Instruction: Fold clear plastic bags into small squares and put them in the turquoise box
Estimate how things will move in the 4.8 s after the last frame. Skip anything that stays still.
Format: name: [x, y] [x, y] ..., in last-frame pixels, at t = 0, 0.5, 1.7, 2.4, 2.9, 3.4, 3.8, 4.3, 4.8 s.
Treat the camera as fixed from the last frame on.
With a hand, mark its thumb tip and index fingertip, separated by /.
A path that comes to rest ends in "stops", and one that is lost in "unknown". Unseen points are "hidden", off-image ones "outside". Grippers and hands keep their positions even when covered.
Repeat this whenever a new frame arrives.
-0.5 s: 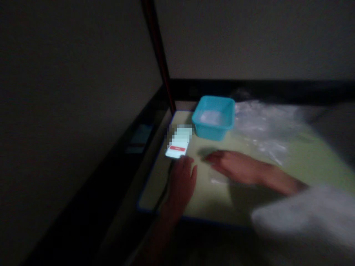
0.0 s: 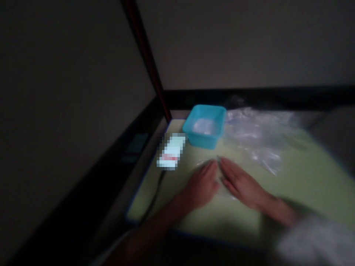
small clear plastic bag: [219, 179] [218, 178] [221, 171] [218, 182] [217, 175] [219, 178] [220, 181] [219, 183] [218, 183]
left hand: [217, 185]/[218, 167] [220, 188]/[217, 168] [205, 192]/[209, 187] [206, 164]/[201, 166] [210, 155]/[207, 156] [207, 162]/[204, 150] [208, 168]/[209, 158] [206, 203]/[211, 199] [201, 205]/[206, 203]
right hand: [223, 181]/[218, 162] [221, 187]/[222, 163] [240, 190]/[240, 193] [235, 180]/[240, 185] unknown

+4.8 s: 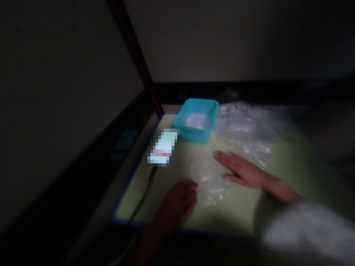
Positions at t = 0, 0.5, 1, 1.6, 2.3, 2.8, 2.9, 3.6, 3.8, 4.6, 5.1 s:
small clear plastic bag: [211, 178] [211, 176] [212, 176] [212, 176] [212, 173] [211, 169] [211, 166] [209, 159] [208, 158] [212, 158] [214, 158]
left hand: [194, 200]/[199, 197] [191, 196]/[197, 191] [196, 189]/[198, 175] [198, 176]/[202, 170] [201, 183]/[206, 178] [194, 172]/[198, 171] [193, 169]/[197, 167] [190, 163]/[185, 154] [190, 163]/[185, 154] [205, 162]/[207, 152] [218, 165]/[212, 150]
right hand: [226, 180]/[216, 158] [233, 178]/[223, 171] [224, 180]/[217, 155] [233, 191]/[237, 193] [233, 181]/[227, 181] [232, 176]/[226, 175] [230, 170]/[229, 173] [226, 156]/[225, 149] [225, 159]/[220, 152] [216, 170]/[215, 151] [219, 168]/[215, 151]

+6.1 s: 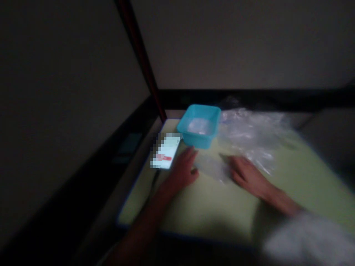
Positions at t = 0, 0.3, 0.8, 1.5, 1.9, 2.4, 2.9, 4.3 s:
small clear plastic bag: [213, 167] [213, 171] [214, 173] [213, 175] [215, 176] [217, 173] [217, 171] [217, 177]
left hand: [194, 169]/[198, 153] [195, 167]/[198, 155] [217, 186]/[209, 165] [220, 192]/[208, 164] [218, 202]/[214, 172] [207, 182]/[212, 184] [205, 175]/[208, 175] [220, 186]/[214, 165]
right hand: [231, 172]/[224, 161] [235, 178]/[230, 176] [234, 182]/[230, 183] [229, 182]/[225, 183] [228, 184]/[222, 183] [229, 186]/[227, 182] [224, 169]/[223, 161] [216, 195]/[215, 165]

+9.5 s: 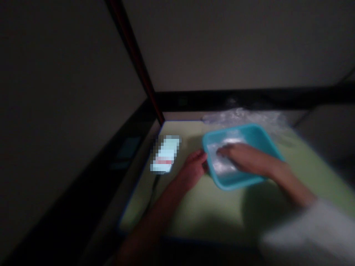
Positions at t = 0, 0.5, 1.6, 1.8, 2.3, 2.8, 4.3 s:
small clear plastic bag: [226, 158] [226, 158] [220, 150] [217, 146] [200, 133] stops
turquoise plastic box: [241, 157] [241, 157] [233, 149] [225, 142] [204, 133] [198, 130] [199, 129]
large clear plastic bag: [260, 155] [260, 155] [260, 155] [260, 155] [260, 155] [253, 150] [221, 185]
left hand: [211, 152]/[213, 153] [212, 153]/[212, 153] [205, 149]/[205, 149] [200, 146]/[200, 147] [187, 144]/[187, 142] [188, 142]/[186, 143] [210, 162]/[206, 162]
right hand: [232, 159]/[218, 157] [224, 160]/[218, 159] [238, 156]/[224, 159] [243, 149]/[229, 149] [257, 139]/[250, 139] [247, 145]/[246, 143] [240, 154]/[240, 140]

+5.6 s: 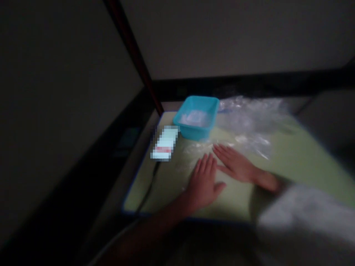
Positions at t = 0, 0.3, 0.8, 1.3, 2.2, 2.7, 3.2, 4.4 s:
large clear plastic bag: [211, 170] [211, 172] [212, 176] [212, 176] [212, 186] [214, 184] [215, 184] [212, 176]
left hand: [225, 184]/[216, 161] [223, 193]/[215, 167] [212, 173]/[210, 153] [193, 147]/[193, 144] [194, 170]/[197, 164] [213, 173]/[214, 154] [215, 180]/[215, 158] [198, 176]/[200, 180]
right hand: [217, 168]/[212, 151] [220, 173]/[212, 155] [220, 177]/[216, 153] [232, 151]/[230, 148] [234, 167]/[228, 165] [229, 173]/[219, 154] [228, 184]/[222, 156] [235, 200]/[221, 182]

